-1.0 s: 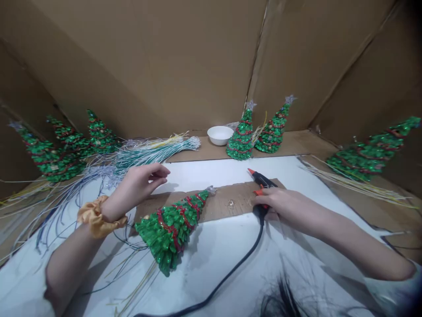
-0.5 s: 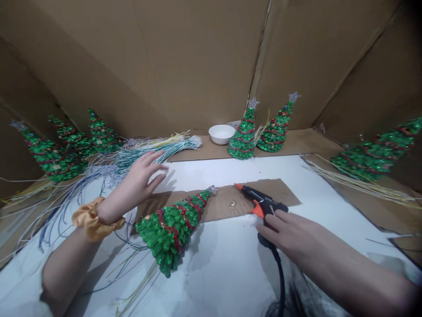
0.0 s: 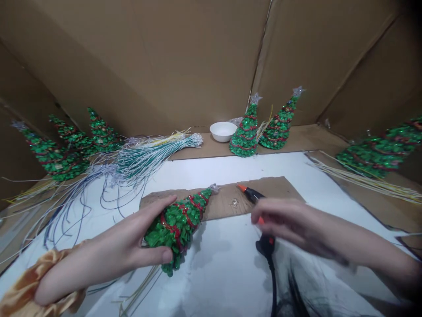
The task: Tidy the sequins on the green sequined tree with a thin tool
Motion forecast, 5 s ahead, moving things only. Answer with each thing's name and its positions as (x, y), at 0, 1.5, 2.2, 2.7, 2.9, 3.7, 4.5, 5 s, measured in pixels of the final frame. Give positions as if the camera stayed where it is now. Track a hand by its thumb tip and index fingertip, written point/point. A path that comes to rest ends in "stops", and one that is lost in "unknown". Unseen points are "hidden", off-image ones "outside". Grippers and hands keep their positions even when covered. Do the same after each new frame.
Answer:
thin red tool in clear wrapper: hidden (216, 176) (216, 175) (218, 176) (218, 176) (213, 173) (207, 171) (201, 171)
left hand: (170, 249)/(180, 197) (169, 238)/(188, 195) (169, 239)/(186, 197) (170, 240)/(186, 197) (170, 239)/(187, 197) (164, 242)/(184, 200) (168, 239)/(188, 198) (168, 241)/(188, 201)

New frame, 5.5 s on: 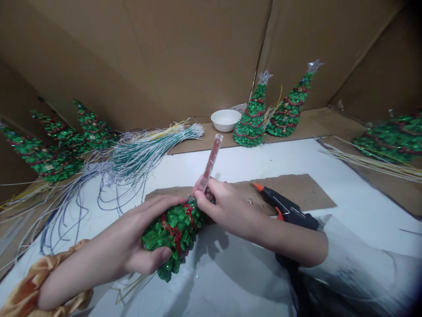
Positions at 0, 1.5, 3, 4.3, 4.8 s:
green sequined Christmas tree with star: (173, 229) (175, 226) (175, 229) (174, 237) (175, 239)
thin red tool in clear wrapper: (210, 165) (240, 175) (223, 213) (217, 236) (224, 237)
left hand: (168, 247)/(189, 199) (172, 249)/(190, 199) (175, 251)/(190, 201) (167, 260)/(191, 207) (168, 261)/(194, 206)
right hand: (197, 192)/(194, 198) (206, 187)/(204, 191) (208, 205)/(204, 208) (206, 216)/(204, 218) (209, 221)/(208, 223)

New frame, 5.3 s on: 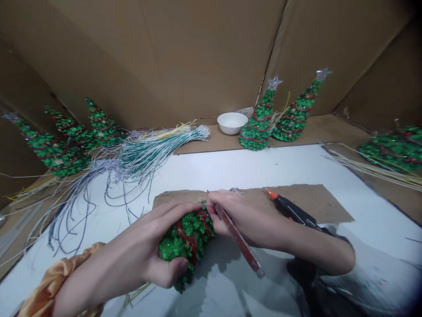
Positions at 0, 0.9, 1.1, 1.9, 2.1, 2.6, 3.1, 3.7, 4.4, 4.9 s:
green sequined Christmas tree with star: (187, 236) (189, 233) (189, 234) (192, 217) (191, 209) (192, 191) (195, 181) (197, 183) stops
thin red tool in clear wrapper: (235, 236) (262, 217) (264, 211) (335, 164) (326, 157) (283, 199) (252, 202) (266, 174) (253, 178) (253, 176)
left hand: (178, 260)/(205, 205) (184, 256)/(207, 207) (186, 256)/(207, 208) (174, 258)/(178, 198) (183, 260)/(167, 197) (199, 230)/(168, 192) (209, 214)/(175, 170) (206, 211)/(181, 174) stops
right hand: (220, 222)/(218, 222) (228, 201)/(232, 209) (221, 200)/(229, 199) (263, 133)/(270, 158) (271, 127)/(272, 142) (230, 170)/(218, 158) (215, 182)/(209, 169) (226, 169)/(225, 185) (218, 175)/(220, 190) (220, 169)/(224, 187)

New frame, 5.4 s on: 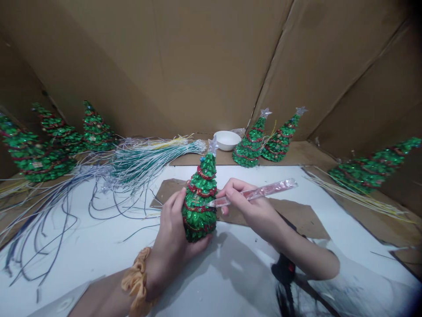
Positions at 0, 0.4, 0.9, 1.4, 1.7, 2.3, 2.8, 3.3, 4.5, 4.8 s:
thin red tool in clear wrapper: (254, 194) (256, 198) (261, 213) (260, 209) (258, 206) (253, 208) (262, 222) (259, 216) stops
right hand: (224, 185)/(225, 202) (224, 190)/(220, 202) (223, 207)/(215, 204) (224, 203)/(214, 201) (223, 204)/(215, 201) (215, 203)/(213, 198) (215, 206)/(216, 206) stops

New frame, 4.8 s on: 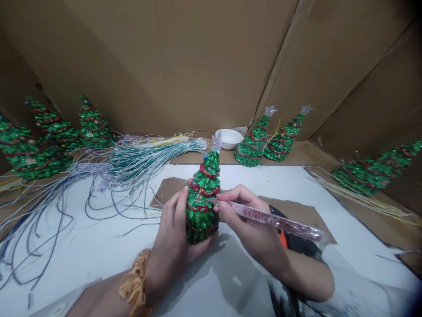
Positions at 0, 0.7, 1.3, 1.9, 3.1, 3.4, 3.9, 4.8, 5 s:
thin red tool in clear wrapper: (267, 218) (274, 225) (278, 219) (270, 222) (273, 221) (276, 224) (277, 220) (281, 226) (277, 217)
right hand: (218, 205)/(220, 205) (218, 206)/(223, 212) (223, 200)/(226, 206) (218, 204)/(221, 206) (220, 203)/(225, 208) (219, 204)/(223, 209) (219, 203)/(227, 210) (213, 203)/(226, 218) (213, 199)/(228, 218)

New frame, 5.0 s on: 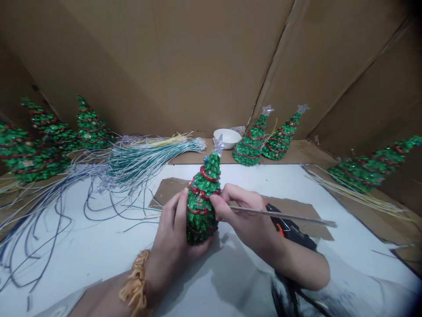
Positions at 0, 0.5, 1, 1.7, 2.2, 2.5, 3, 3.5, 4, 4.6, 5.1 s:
green sequined Christmas tree with star: (203, 200) (202, 198) (201, 198) (204, 200) (204, 198) (206, 196) (209, 194) (214, 191) (210, 189) stops
thin red tool in clear wrapper: (274, 214) (272, 198) (271, 226) (274, 221) (270, 198) (270, 206) (272, 203) (268, 192) (269, 190) (272, 181) (264, 200)
left hand: (209, 229)/(189, 190) (207, 229)/(187, 189) (207, 229)/(186, 188) (206, 230)/(190, 189) (211, 233)/(188, 186) (208, 227)/(189, 183) (208, 224)/(199, 176) (210, 222)/(206, 172) (208, 219)/(199, 173) (208, 217)/(194, 171) (209, 218)/(194, 172)
right hand: (211, 198)/(226, 216) (215, 197)/(223, 203) (214, 210)/(219, 210) (212, 209)/(228, 214) (215, 201)/(222, 205) (213, 202)/(217, 204) (216, 196)/(229, 205) (222, 192)/(239, 199) (230, 194)/(224, 195) (232, 183)/(224, 185) (225, 194)/(219, 190)

